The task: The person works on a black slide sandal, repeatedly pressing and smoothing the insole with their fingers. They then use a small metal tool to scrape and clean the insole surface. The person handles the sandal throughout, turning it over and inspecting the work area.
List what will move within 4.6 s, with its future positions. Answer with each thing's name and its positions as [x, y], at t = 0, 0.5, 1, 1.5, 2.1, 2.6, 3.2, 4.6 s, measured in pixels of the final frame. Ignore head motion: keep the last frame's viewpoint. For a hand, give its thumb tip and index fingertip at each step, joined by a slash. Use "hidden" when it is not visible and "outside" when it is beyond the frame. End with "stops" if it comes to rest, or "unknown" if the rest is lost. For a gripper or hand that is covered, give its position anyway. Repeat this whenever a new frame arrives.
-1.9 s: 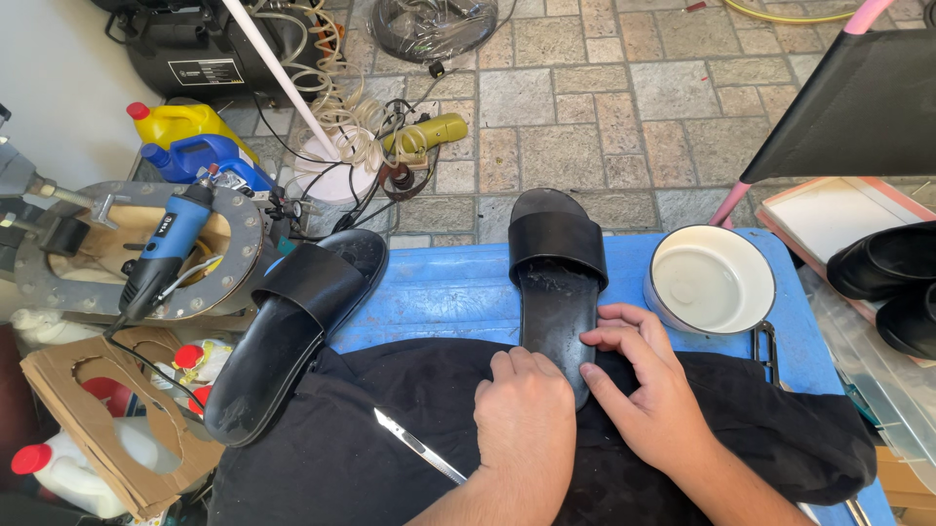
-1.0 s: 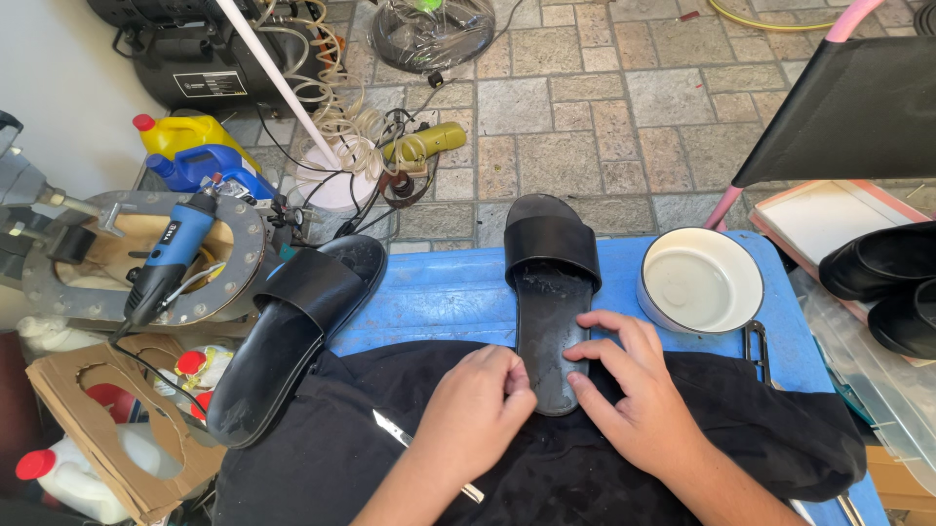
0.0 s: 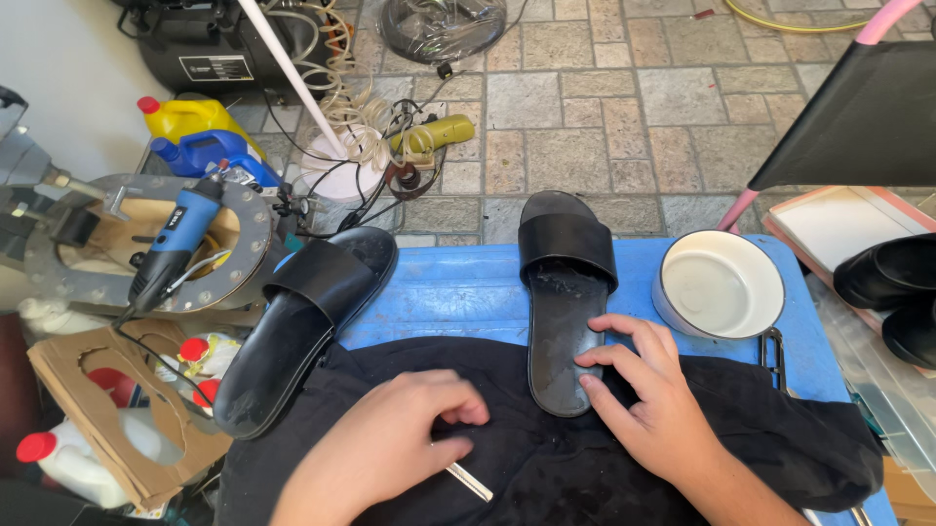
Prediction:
slim metal utility knife: [450, 466] [417, 446] [659, 387] [620, 414] [617, 428] [607, 430] [620, 423] [604, 424]
left hand: [458, 452]/[466, 423] [438, 433]/[437, 414] [571, 428]/[535, 323] [569, 420]/[544, 319] [569, 422]/[545, 319] [565, 417]/[545, 319] [572, 423]/[545, 319] [568, 415]/[545, 318]
right hand: [585, 386]/[583, 365] [582, 403]/[581, 374] [607, 376]/[604, 359] [571, 406]/[583, 391] [568, 410]/[585, 394] [560, 405]/[573, 392] [566, 403]/[590, 394] [556, 406]/[578, 394]

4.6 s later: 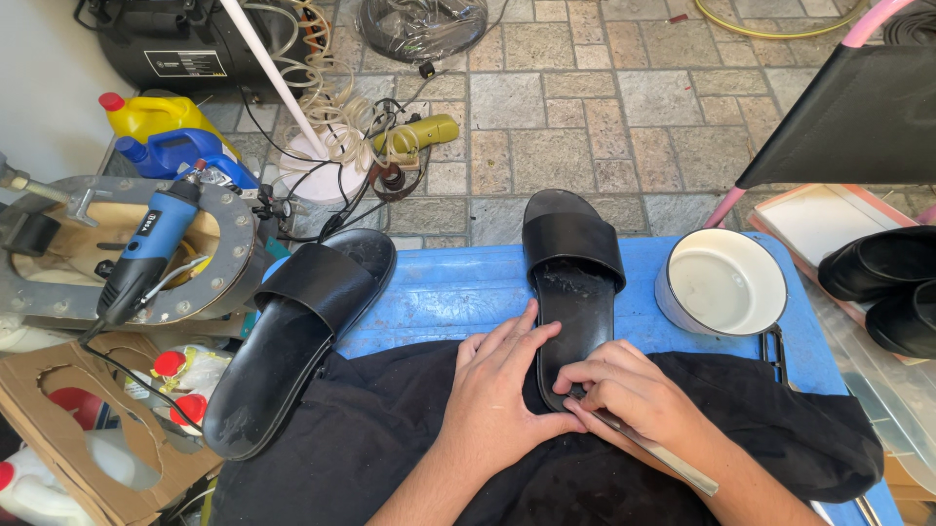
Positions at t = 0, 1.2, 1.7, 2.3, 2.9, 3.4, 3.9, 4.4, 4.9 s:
black slide sandal: [573, 300] [574, 303] [530, 314] [520, 386] [528, 355] [519, 337] stops
slim metal utility knife: [645, 446] [711, 378] [724, 385] [738, 379] [738, 395] [624, 433] stops
left hand: [580, 428]/[555, 327] [544, 358]/[519, 294] [501, 282]/[539, 251] [543, 349]/[576, 344] [540, 332]/[547, 319] [549, 322]/[532, 298] [582, 339]/[536, 326] [578, 354]/[533, 337] [578, 349]/[533, 333]
right hand: [569, 418]/[594, 406] [623, 360]/[638, 349] [712, 350]/[698, 342] [762, 338]/[705, 346] [677, 382]/[695, 371] [593, 430]/[604, 418] [593, 429]/[606, 416] [590, 426]/[596, 413] [586, 419]/[596, 414]

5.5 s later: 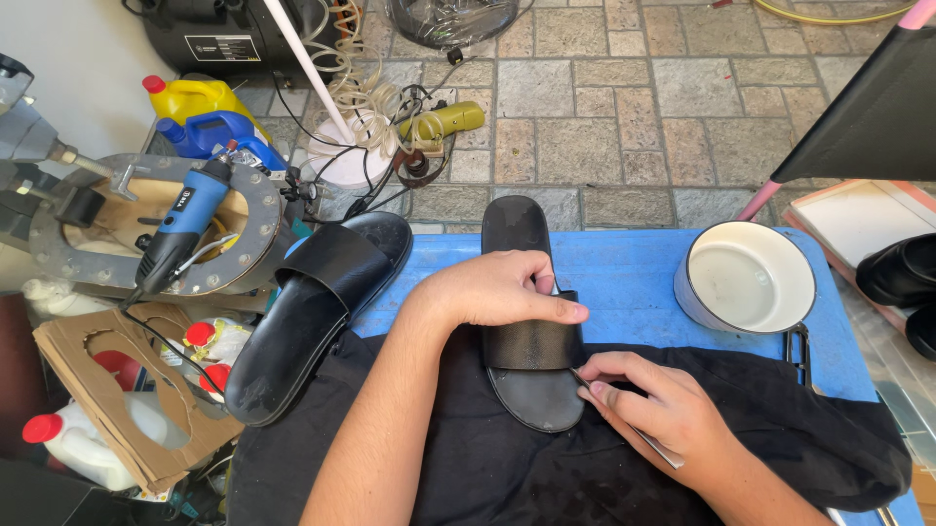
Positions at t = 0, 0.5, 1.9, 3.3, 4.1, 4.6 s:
black slide sandal: [528, 316] [548, 305] stops
slim metal utility knife: [629, 419] [628, 424] [638, 411] [642, 405] stops
left hand: [581, 320]/[536, 304] [595, 322]/[559, 297] [576, 325]/[550, 301] [585, 339]/[559, 310] stops
right hand: [590, 399]/[601, 393] [588, 412]/[604, 398] [604, 394]/[615, 388] stops

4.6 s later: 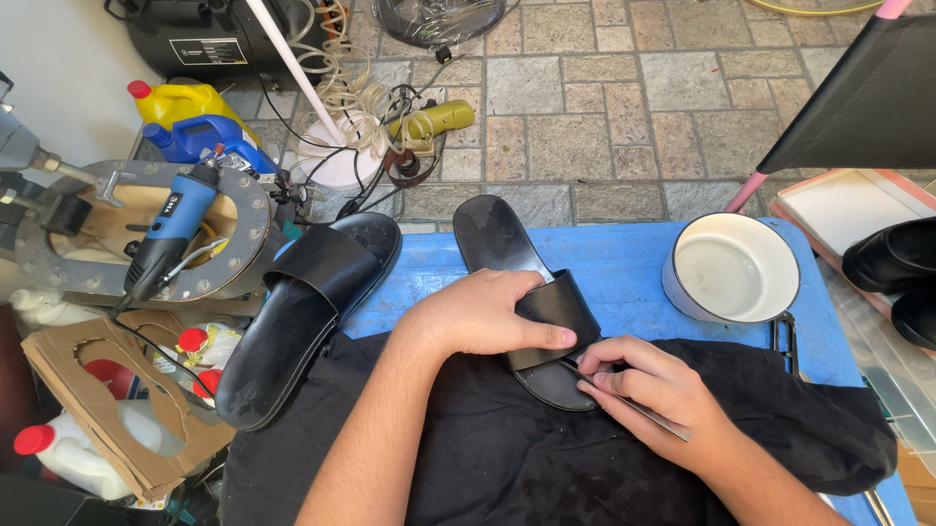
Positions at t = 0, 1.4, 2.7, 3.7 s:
slim metal utility knife: [626, 400] [637, 391] [649, 368] [631, 353]
left hand: [569, 342]/[548, 312] [558, 332]/[546, 299] [551, 336]/[494, 267] [532, 386]/[506, 268]
right hand: [587, 394]/[603, 385] [595, 386]/[616, 376] [621, 379]/[637, 329] [570, 402]/[581, 343]

